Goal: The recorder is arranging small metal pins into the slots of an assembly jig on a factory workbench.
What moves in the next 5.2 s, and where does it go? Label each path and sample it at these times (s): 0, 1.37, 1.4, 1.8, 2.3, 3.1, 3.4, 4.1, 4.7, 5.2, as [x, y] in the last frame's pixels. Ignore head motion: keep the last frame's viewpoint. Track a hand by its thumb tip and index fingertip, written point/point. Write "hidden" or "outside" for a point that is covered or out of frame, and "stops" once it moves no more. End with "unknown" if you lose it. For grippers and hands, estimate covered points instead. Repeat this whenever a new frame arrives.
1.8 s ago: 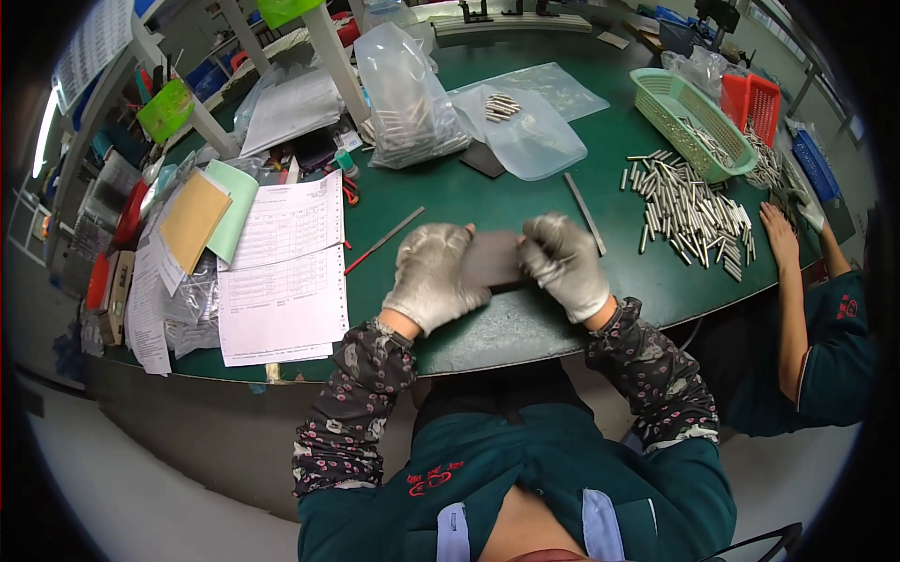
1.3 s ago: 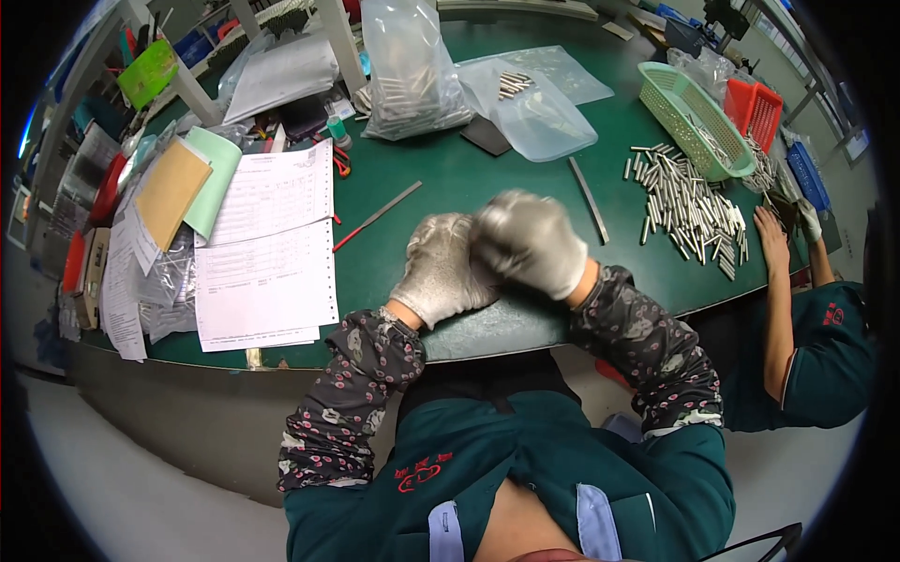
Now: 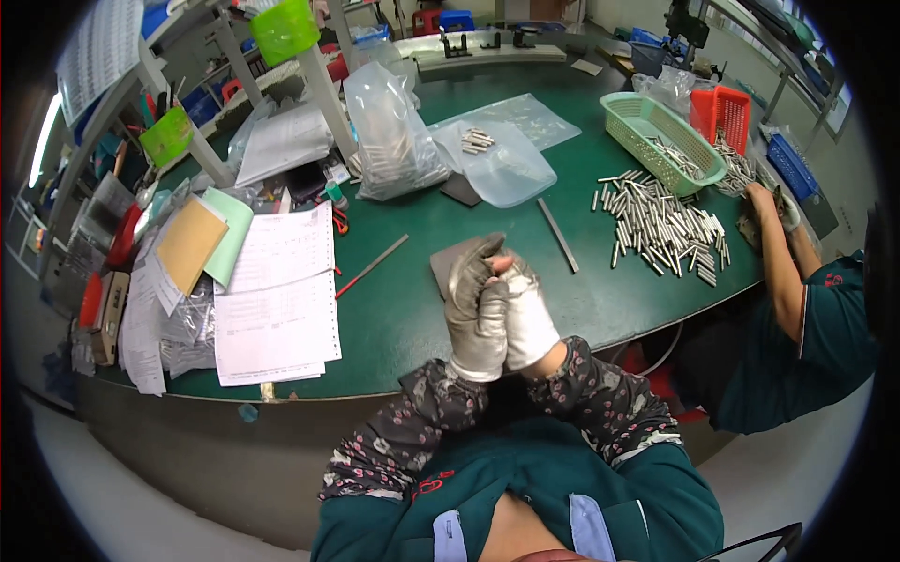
flat gray metal bar: [558, 235] [558, 235] [558, 235] [558, 235] [551, 232] [508, 204] stops
batch of steel pins: hidden hidden hidden hidden [625, 207] [562, 268] [503, 309] [518, 324] [505, 323] [507, 325]
left hand: [498, 279]/[503, 256] [461, 289]/[456, 261] [466, 291]/[458, 257] [447, 279]/[440, 228] [556, 281]/[563, 253] [522, 277]/[522, 241] [487, 335]/[477, 281] [516, 345]/[520, 295] [503, 359]/[500, 300] [503, 359]/[502, 306]
right hand: [487, 265]/[469, 266] [470, 134]/[463, 141] [476, 139]/[468, 145] [624, 220]/[621, 212] [585, 223]/[597, 180] [552, 308]/[547, 263] [500, 356]/[488, 306] [562, 331]/[558, 319] [570, 335]/[565, 322] [551, 336]/[546, 308]

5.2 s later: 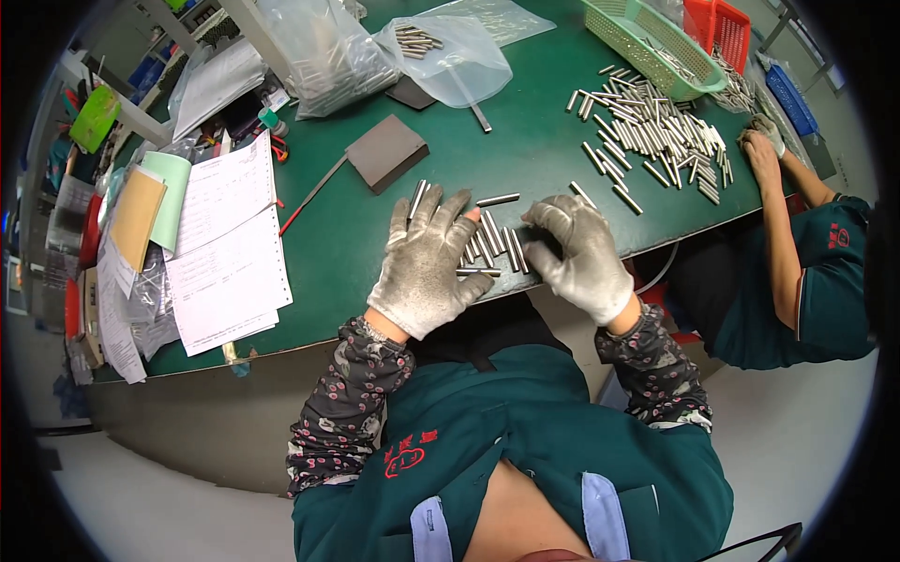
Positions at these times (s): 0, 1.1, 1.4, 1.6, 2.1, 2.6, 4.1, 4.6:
batch of steel pins: [481, 243] [483, 252] [484, 254] [496, 252] [514, 250] [517, 249] [468, 233] [460, 233]
left hand: [479, 282]/[473, 221] [473, 285]/[475, 234] [475, 281]/[479, 238] [480, 276]/[491, 243] [486, 269]/[497, 251] [492, 265]/[503, 248] [456, 290]/[451, 260] [453, 267]/[443, 229]
right hand: [533, 255]/[526, 221] [503, 277]/[491, 227] [506, 281]/[497, 228] [525, 275]/[517, 223] [526, 271]/[518, 223] [524, 273]/[518, 224] [550, 232]/[553, 229] [499, 249]/[490, 216]

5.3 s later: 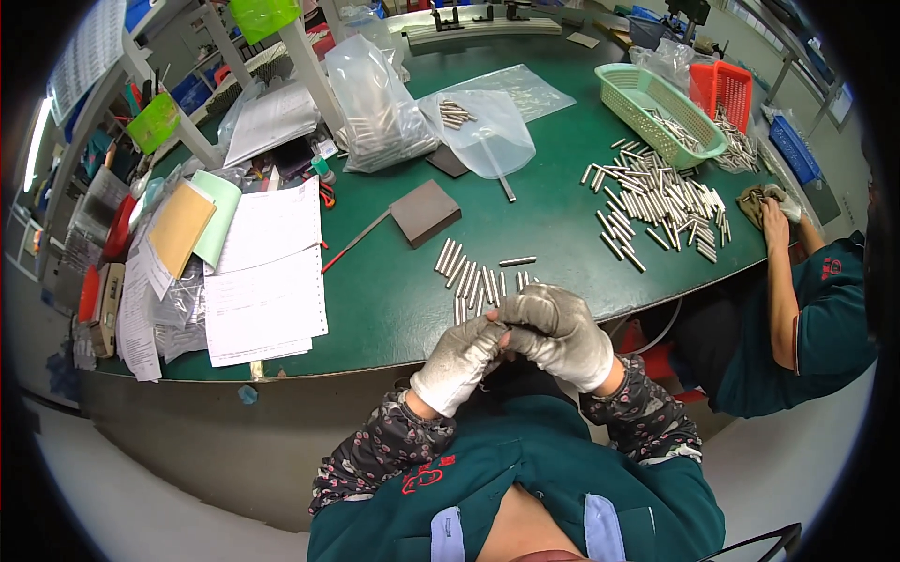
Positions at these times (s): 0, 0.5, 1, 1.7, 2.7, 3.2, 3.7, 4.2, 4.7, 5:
batch of steel pins: [477, 284] [477, 284] [477, 284] [477, 284] [497, 291] [513, 289] [513, 288] [512, 286] [520, 291] [520, 292]
single steel pin: hidden [503, 332] [512, 334] [571, 262] hidden hidden hidden hidden hidden hidden
single steel pin: [517, 261] [517, 261] [517, 261] [517, 261] [509, 260] [564, 271] [528, 275] hidden hidden hidden
left hand: [500, 330]/[513, 327] [495, 341]/[505, 370] [509, 362]/[513, 338] [504, 339]/[505, 355] [503, 317]/[493, 270] [510, 314]/[505, 270] [533, 319]/[528, 261] [532, 334]/[533, 245] [508, 324]/[504, 273] [513, 325]/[508, 275]
right hand: [496, 348]/[494, 318] [494, 351]/[502, 341] [487, 344]/[494, 328] [579, 235]/[569, 243] [523, 259]/[517, 248] [569, 275]/[571, 266] [508, 302]/[504, 250] [552, 270]/[544, 252] [564, 305]/[565, 290] [557, 324]/[554, 284]

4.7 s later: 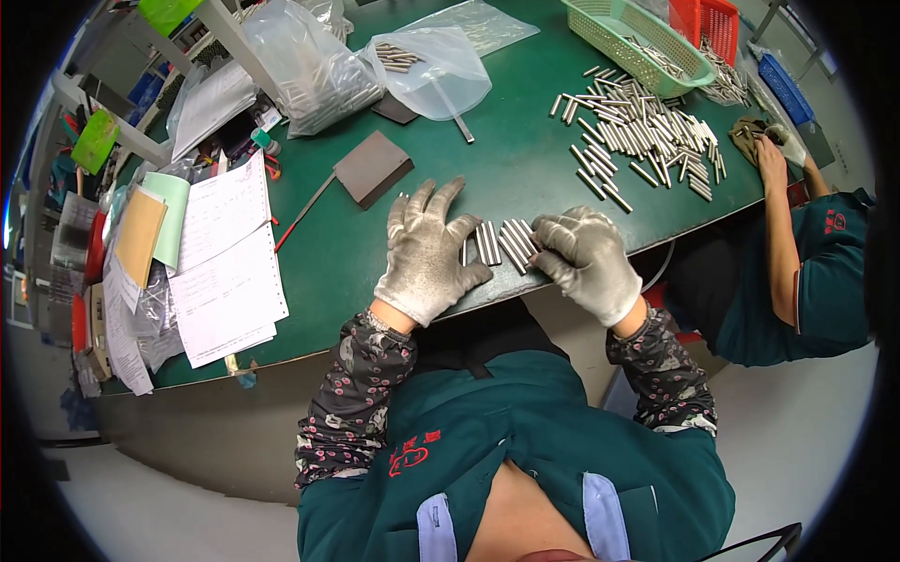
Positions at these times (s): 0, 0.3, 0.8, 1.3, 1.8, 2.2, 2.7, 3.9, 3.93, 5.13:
batch of steel pins: [491, 243] [491, 244] [488, 249] [434, 250] [430, 252] [417, 251] [415, 255] [439, 262] [440, 262] [468, 263]
left hand: [483, 280]/[472, 225] [487, 281]/[477, 226] [474, 288]/[454, 217] [436, 313]/[410, 253] [437, 302]/[408, 254] [403, 286]/[384, 285] [392, 288]/[373, 292] [427, 260]/[420, 237] [425, 256]/[418, 234] [409, 283]/[384, 278]
right hand: [542, 256]/[541, 239] [537, 277]/[529, 234] [527, 276]/[522, 209] [465, 275]/[458, 215] [470, 257]/[443, 243] [454, 255]/[437, 247] [433, 275]/[442, 263] [483, 278]/[465, 255] [478, 264]/[459, 243] [540, 238]/[543, 222]

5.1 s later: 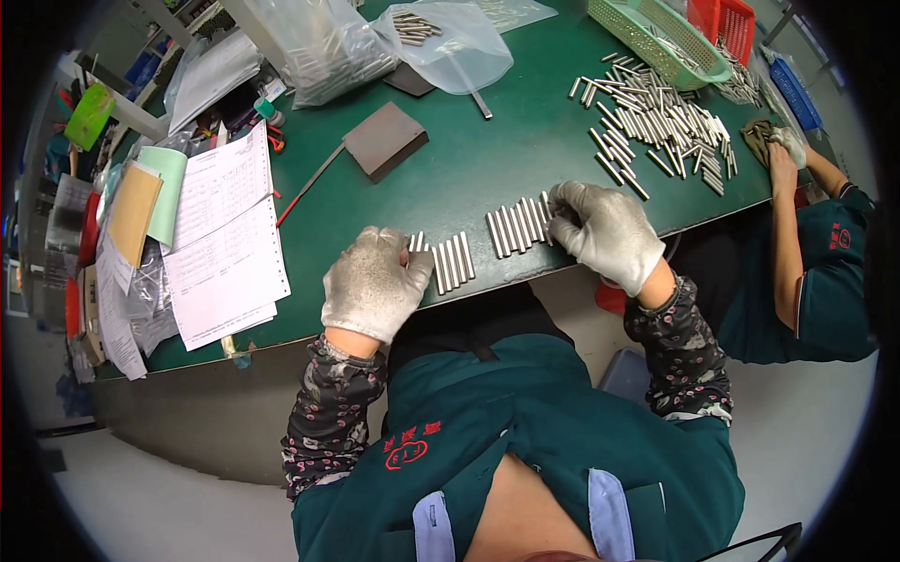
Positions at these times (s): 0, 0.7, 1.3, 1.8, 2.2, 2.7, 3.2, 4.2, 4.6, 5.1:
batch of steel pins: [482, 243] [484, 249] [488, 250] [508, 238] [505, 245] [511, 242] [529, 237] [496, 244] [508, 242] [510, 240]
left hand: [420, 262]/[392, 256] [477, 289]/[470, 223] [483, 279]/[465, 220] [482, 270]/[473, 224] [468, 213]/[468, 202] [486, 229]/[472, 204] [540, 267]/[519, 196] [452, 287]/[392, 202] [495, 292]/[458, 199] [491, 294]/[481, 213]
right hand: [558, 220]/[560, 204] [510, 274]/[488, 204] [508, 288]/[494, 211] [544, 260]/[547, 188] [528, 270]/[516, 208] [536, 268]/[528, 208] [563, 261]/[561, 208] [573, 258]/[565, 196] [568, 254]/[564, 204] [571, 249]/[567, 203]

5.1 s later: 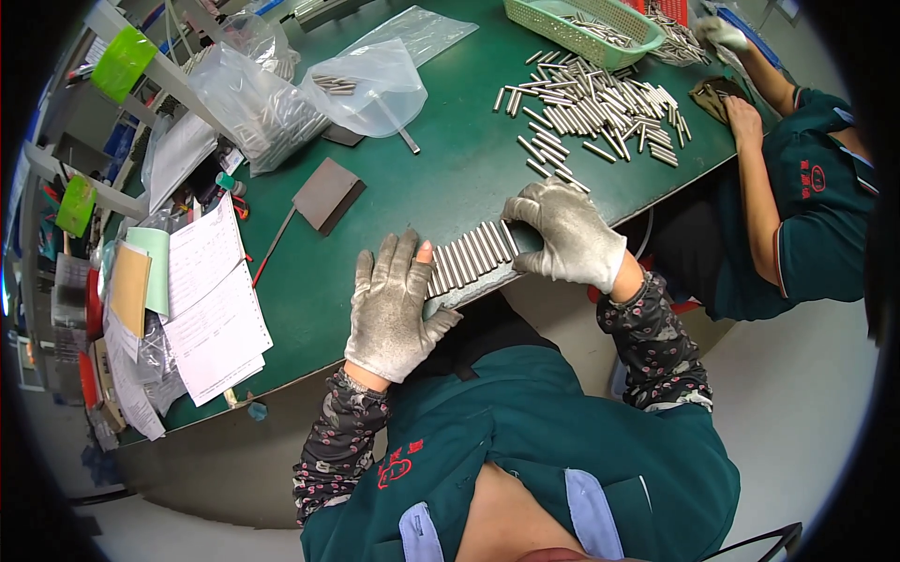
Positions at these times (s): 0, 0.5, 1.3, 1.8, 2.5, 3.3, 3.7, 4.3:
batch of steel pins: [458, 263] [454, 266] [452, 267] [462, 263] [464, 261] [458, 259] [461, 259] [498, 252]
left hand: [453, 316]/[426, 244] [455, 311]/[418, 240] [449, 306]/[400, 234] [469, 299]/[427, 237] [466, 298]/[426, 239] [469, 331]/[467, 262] [470, 327]/[459, 253] [500, 250]/[498, 201]
right hand: [520, 259]/[507, 216] [507, 261]/[491, 215] [535, 236]/[516, 218] [532, 260]/[529, 239] [524, 264]/[526, 245] [520, 283]/[515, 254] [520, 267]/[521, 240] [539, 239]/[540, 229]

